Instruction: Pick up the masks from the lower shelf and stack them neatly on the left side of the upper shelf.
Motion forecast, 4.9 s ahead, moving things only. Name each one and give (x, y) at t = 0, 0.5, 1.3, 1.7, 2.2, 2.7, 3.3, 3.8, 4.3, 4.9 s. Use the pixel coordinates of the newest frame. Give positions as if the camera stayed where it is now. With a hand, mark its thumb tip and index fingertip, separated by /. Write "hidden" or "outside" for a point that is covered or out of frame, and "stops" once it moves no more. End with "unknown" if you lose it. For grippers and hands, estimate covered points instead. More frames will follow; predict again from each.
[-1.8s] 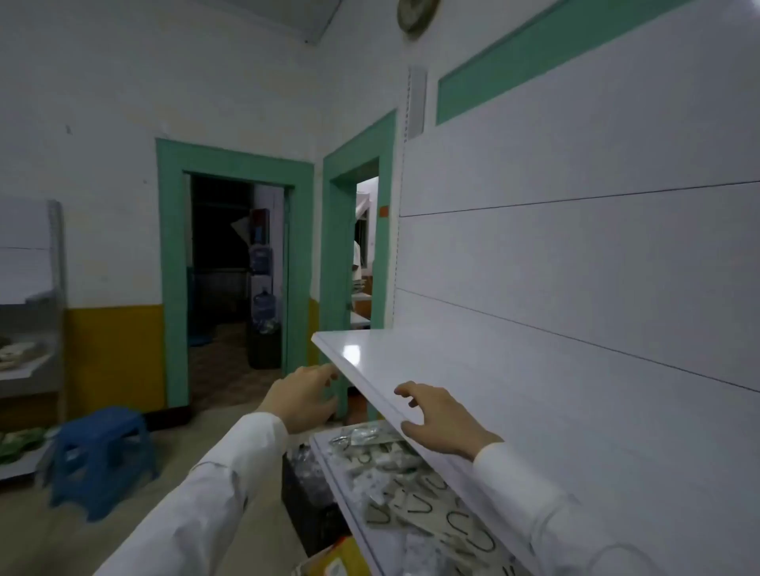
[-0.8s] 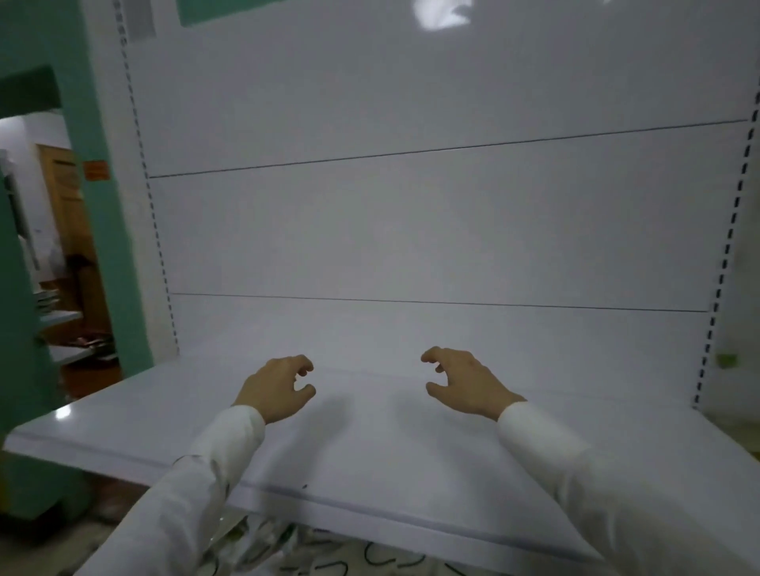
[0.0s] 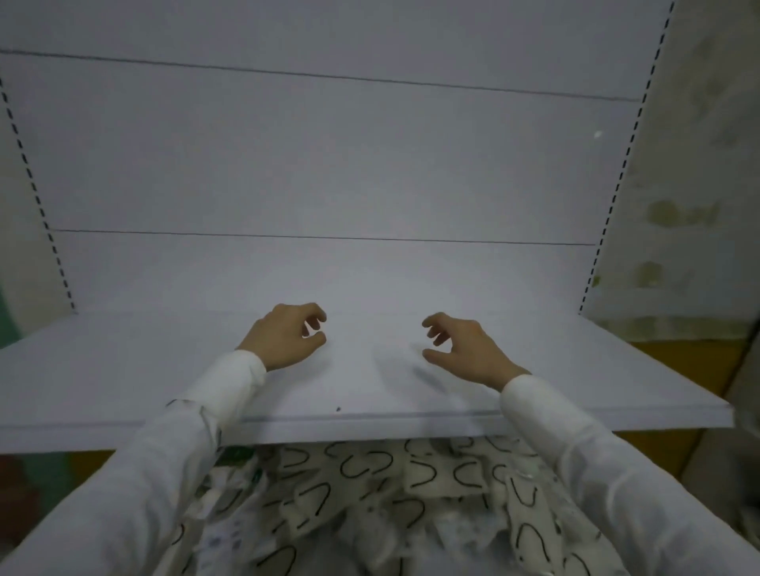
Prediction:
cream mask pack with black loops: (338, 485) (338, 485) (338, 485) (327, 484) (338, 489) (339, 499) (347, 506) (356, 504) (362, 495) (312, 530)
cream mask pack with black loops: (444, 476) (444, 476) (444, 476) (444, 476) (444, 476) (444, 476) (449, 478) (439, 489) (417, 504) (339, 545)
left hand: (322, 332)/(326, 321) (304, 468)/(312, 463) (276, 522)/(281, 519) (267, 545)/(273, 537) (274, 526)/(280, 517) (330, 494)/(322, 502) (340, 517)/(339, 499) (348, 517)/(348, 499) (357, 509)/(355, 493) (322, 550)/(334, 520)
right hand: (422, 350)/(422, 326) (384, 500)/(371, 483) (346, 504)/(345, 510) (344, 483)/(349, 490) (352, 491)/(352, 484) (349, 503)/(347, 497) (461, 478)/(477, 493) (457, 481)/(469, 466) (426, 472)/(424, 463) (360, 501)/(368, 493)

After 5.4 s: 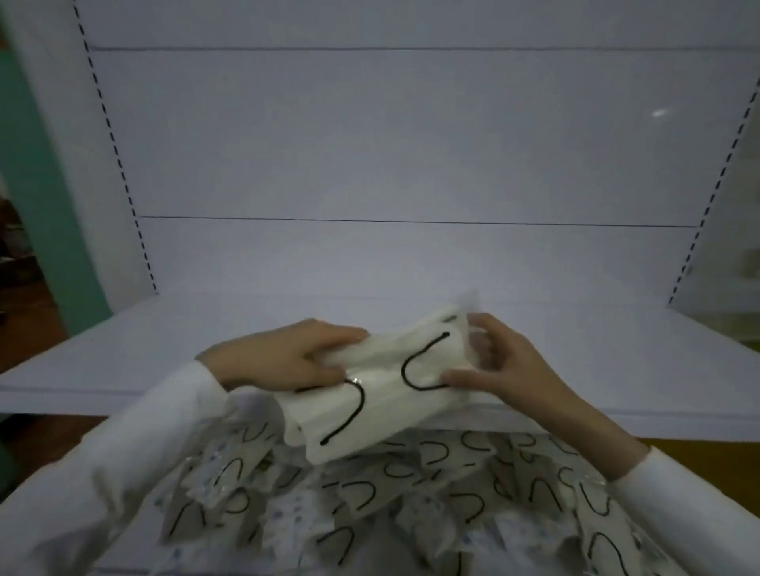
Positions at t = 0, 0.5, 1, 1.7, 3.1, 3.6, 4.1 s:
cream mask pack with black loops: (356, 380) (394, 281) (392, 315) (386, 338) (176, 310) (184, 302) (186, 301)
cream mask pack with black loops: (386, 386) (399, 308) (399, 341) (386, 340) (176, 306) (185, 301) (186, 299)
left hand: (357, 371)/(382, 356) (345, 308)/(334, 275) (352, 343)/(341, 323) (326, 344)/(331, 347) (119, 299)/(133, 299) (134, 297)/(142, 297) (134, 279)/(134, 269)
right hand: (438, 376)/(444, 330) (443, 316)/(449, 305) (444, 313)/(456, 312) (452, 341)/(447, 336) (228, 299)/(231, 291) (228, 299)/(232, 301) (240, 287)/(247, 279)

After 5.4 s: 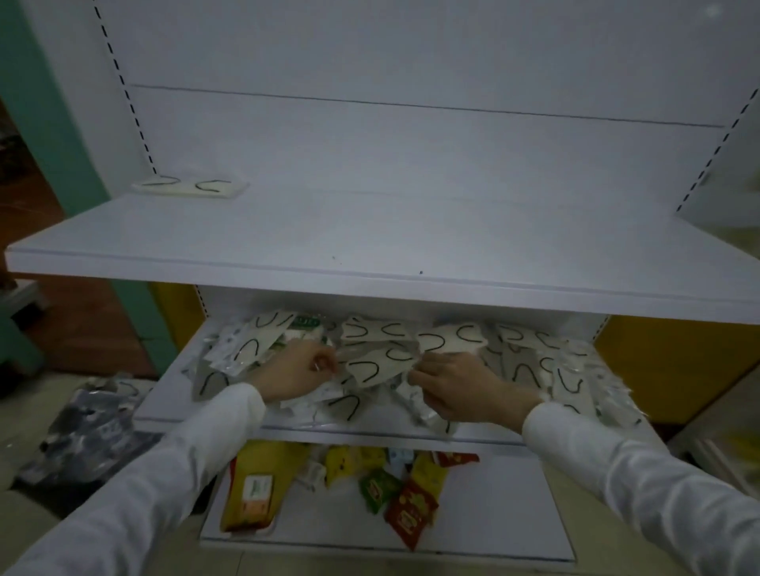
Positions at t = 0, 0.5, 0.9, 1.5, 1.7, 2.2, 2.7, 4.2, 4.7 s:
cream mask pack with black loops: (380, 363) (380, 363) (378, 361) (359, 364) (372, 371) (379, 376) (381, 381) (410, 236) (417, 231)
cream mask pack with black loops: (451, 338) (451, 338) (451, 338) (451, 338) (449, 341) (445, 339) (472, 336) (410, 238) (415, 234)
left hand: (329, 372)/(339, 373) (313, 388)/(322, 386) (343, 388)/(347, 388) (332, 369)/(335, 361) (347, 378)/(349, 368) (356, 385)/(360, 375) (356, 388)/(358, 377) (350, 240)/(354, 226) (356, 219)/(355, 210)
right hand: (427, 388)/(419, 386) (393, 383)/(392, 386) (380, 376)/(378, 370) (455, 347)/(453, 352) (468, 340)/(485, 340) (469, 339)/(476, 335) (495, 331)/(498, 331) (462, 242)/(461, 220) (483, 237)/(479, 229)

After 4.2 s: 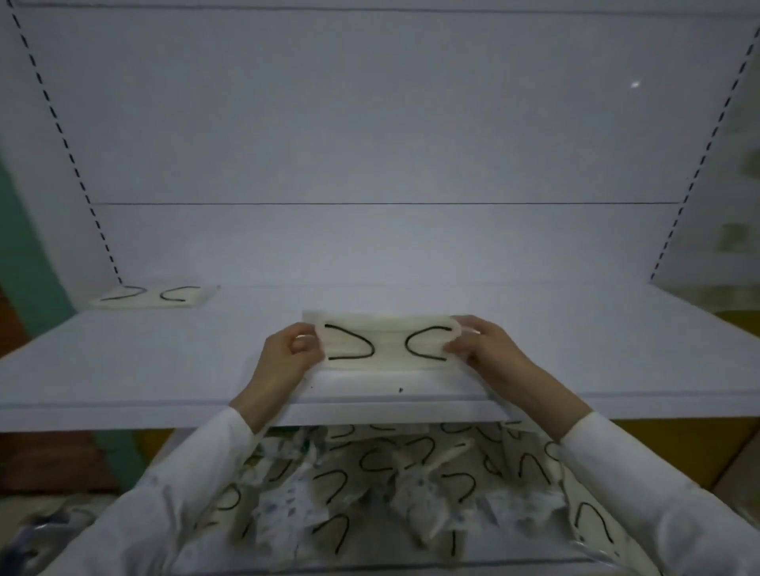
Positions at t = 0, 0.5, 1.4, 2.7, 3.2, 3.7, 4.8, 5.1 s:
cream mask pack with black loops: (386, 347) (394, 339) (186, 349) (144, 287) (146, 290) stops
cream mask pack with black loops: (387, 342) (394, 335) (188, 344) (146, 284) (148, 287) stops
left hand: (321, 355)/(323, 343) (327, 330)/(325, 320) (95, 348)/(94, 336) (98, 280)/(105, 281) (98, 283)/(110, 285) (97, 286)/(108, 292) (84, 306)/(96, 293) (87, 348)/(106, 337)
right hand: (443, 348)/(439, 322) (465, 340)/(459, 331) (275, 336)/(272, 328) (211, 282)/(204, 284) (207, 287)/(204, 287) (202, 288)/(203, 289) (179, 298)/(190, 265) (172, 356)/(179, 319)

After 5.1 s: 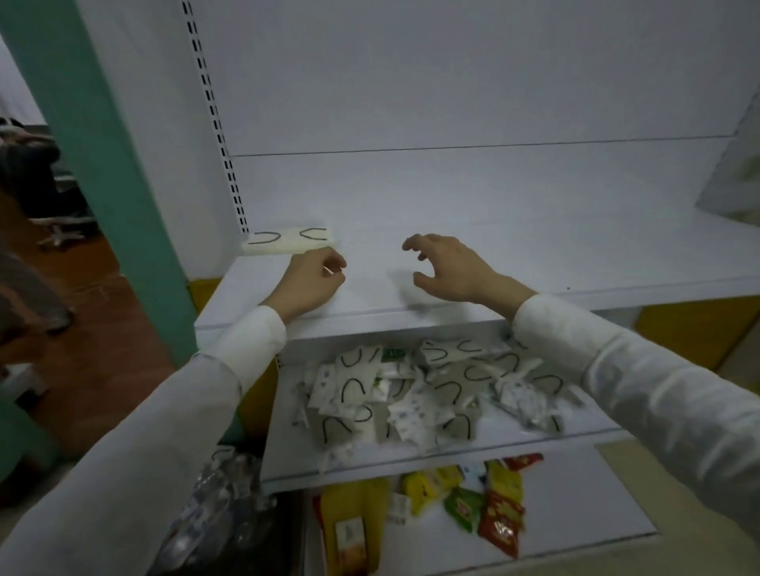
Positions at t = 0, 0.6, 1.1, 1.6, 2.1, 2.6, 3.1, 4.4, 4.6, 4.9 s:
grey-beige mask pack with black loops: (461, 382) (461, 382) (461, 382) (462, 386) (474, 406) (509, 393) (521, 396) (521, 398) (532, 390) (542, 378)
grey-beige mask pack with black loops: hidden hidden (598, 358) (598, 358) (598, 358) (598, 358) (589, 363) (579, 376) (591, 372) (598, 366)
left hand: (340, 270)/(346, 263) (500, 378)/(510, 377) (472, 418)/(476, 419) (444, 417)/(448, 415) (440, 402)/(441, 405) (511, 386)/(509, 385) (517, 391)/(520, 379) (516, 390)/(514, 383) (522, 388)/(526, 378) (546, 383)/(545, 369)
right hand: (414, 272)/(405, 244) (579, 361)/(556, 348) (568, 381)/(557, 377) (474, 382)/(478, 389) (487, 395)/(483, 391) (578, 360)/(571, 363) (589, 372)/(610, 362) (588, 371)/(589, 368) (600, 363)/(598, 354) (605, 347)/(600, 336)

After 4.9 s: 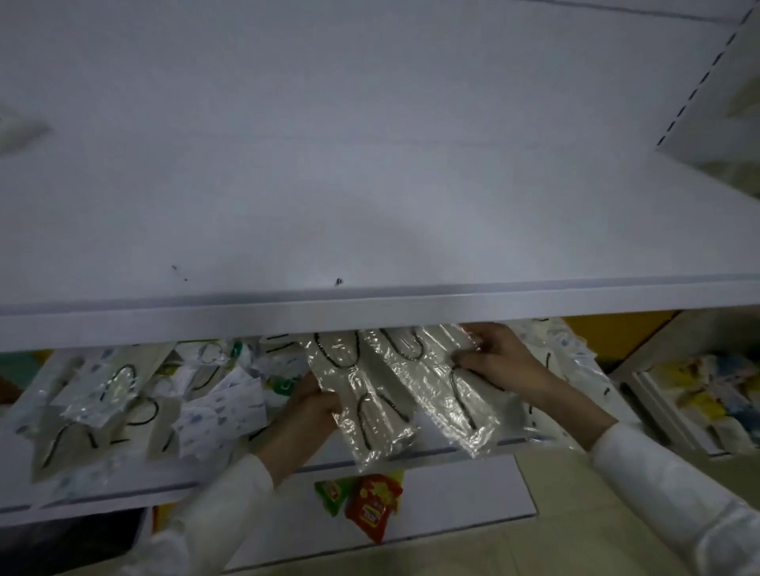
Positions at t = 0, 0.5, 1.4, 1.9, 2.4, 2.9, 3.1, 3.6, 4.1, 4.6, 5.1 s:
grey-beige mask pack with black loops: (360, 392) (327, 430) (270, 173) (285, 173) (279, 176) (499, 160) (614, 173) outside (681, 164) (626, 160) (622, 161)
grey-beige mask pack with black loops: (437, 382) (378, 440) (278, 182) (290, 181) (284, 184) (494, 170) (602, 183) (744, 201) (674, 166) (624, 160) (622, 158)
left hand: (347, 408)/(352, 386) (355, 439)/(353, 391) (161, 188)/(160, 176) (164, 173)/(180, 150) (146, 169)/(157, 154) (389, 149)/(397, 135) (499, 158)/(501, 155) (672, 187)/(668, 181) (629, 151)/(621, 135) (583, 145)/(584, 150) (572, 131)/(569, 140)
right hand: (450, 358)/(443, 342) (391, 457)/(384, 415) (378, 193)/(406, 139) (384, 191)/(380, 148) (391, 183)/(389, 165) (618, 179)/(620, 164) (750, 195)/(748, 182) outside (743, 165)/(757, 150) (689, 157)/(677, 155) (698, 138)/(682, 139)

